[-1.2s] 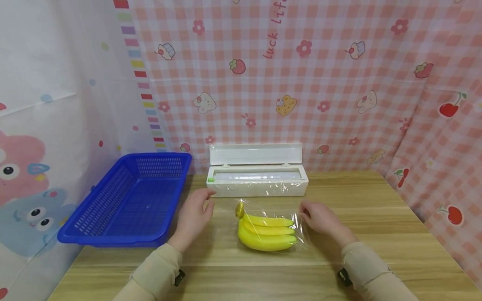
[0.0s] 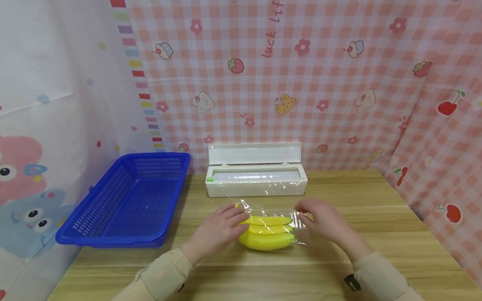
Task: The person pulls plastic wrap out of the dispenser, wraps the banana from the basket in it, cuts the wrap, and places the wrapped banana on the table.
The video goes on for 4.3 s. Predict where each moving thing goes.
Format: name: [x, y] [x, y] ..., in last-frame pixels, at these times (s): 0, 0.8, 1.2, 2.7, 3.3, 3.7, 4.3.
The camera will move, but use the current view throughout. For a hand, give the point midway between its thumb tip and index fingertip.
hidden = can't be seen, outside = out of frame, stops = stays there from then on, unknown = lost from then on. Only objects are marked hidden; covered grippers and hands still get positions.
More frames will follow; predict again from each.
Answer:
yellow banana bunch: [265, 232] [265, 233] [265, 233] [264, 230] [263, 223] [263, 219] [263, 211]
left hand: [243, 224] [240, 224] [240, 223] [241, 220] [240, 217] [240, 211] [242, 205]
right hand: [293, 211] [282, 236] [282, 235] [283, 230] [280, 219] [280, 211] [279, 198]

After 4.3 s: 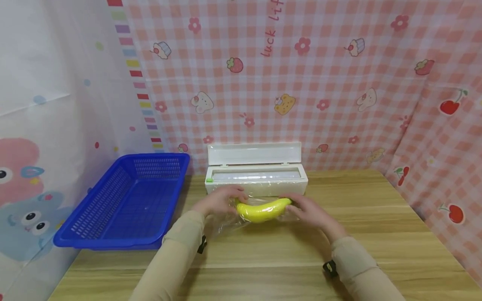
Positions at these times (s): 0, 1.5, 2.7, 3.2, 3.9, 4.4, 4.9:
yellow banana bunch: [263, 212] [263, 206] [263, 208] [252, 205] stops
left hand: [241, 205] [245, 196] [244, 197] [240, 191] [228, 178] [220, 173] [219, 175]
right hand: [279, 199] [282, 191] [292, 191] [288, 190] [280, 188] [268, 189] [257, 191]

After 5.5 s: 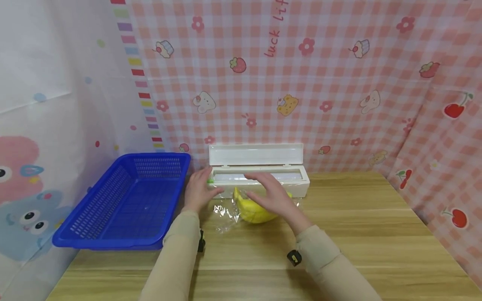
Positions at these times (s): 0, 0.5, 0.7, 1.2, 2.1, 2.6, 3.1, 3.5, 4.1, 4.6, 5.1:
right hand: [243, 183] [232, 170] [229, 165] [223, 159] [217, 169] [213, 175] [211, 179] stops

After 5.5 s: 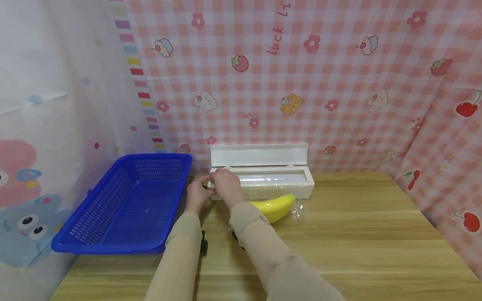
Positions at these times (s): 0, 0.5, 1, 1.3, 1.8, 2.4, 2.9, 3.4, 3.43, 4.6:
right hand: [216, 182] [216, 183] [216, 184] [217, 183] [220, 182] [229, 181] [232, 182] [233, 182] [233, 182] [242, 181]

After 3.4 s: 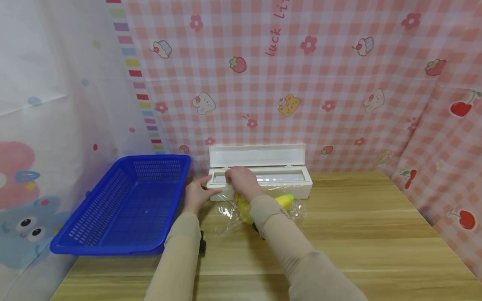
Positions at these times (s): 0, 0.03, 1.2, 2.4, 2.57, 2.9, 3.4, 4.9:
right hand: [231, 182] [232, 182] [241, 182] [249, 181] [251, 181] [253, 181] [255, 181] [258, 181]

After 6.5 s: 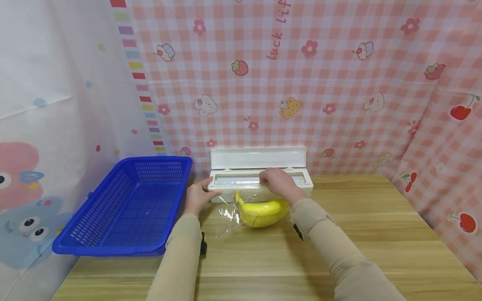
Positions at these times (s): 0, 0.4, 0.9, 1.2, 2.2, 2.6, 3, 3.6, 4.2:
right hand: [262, 181] [267, 182] [273, 182] [275, 182] [281, 182] [282, 181] [283, 182] [288, 182] [295, 182]

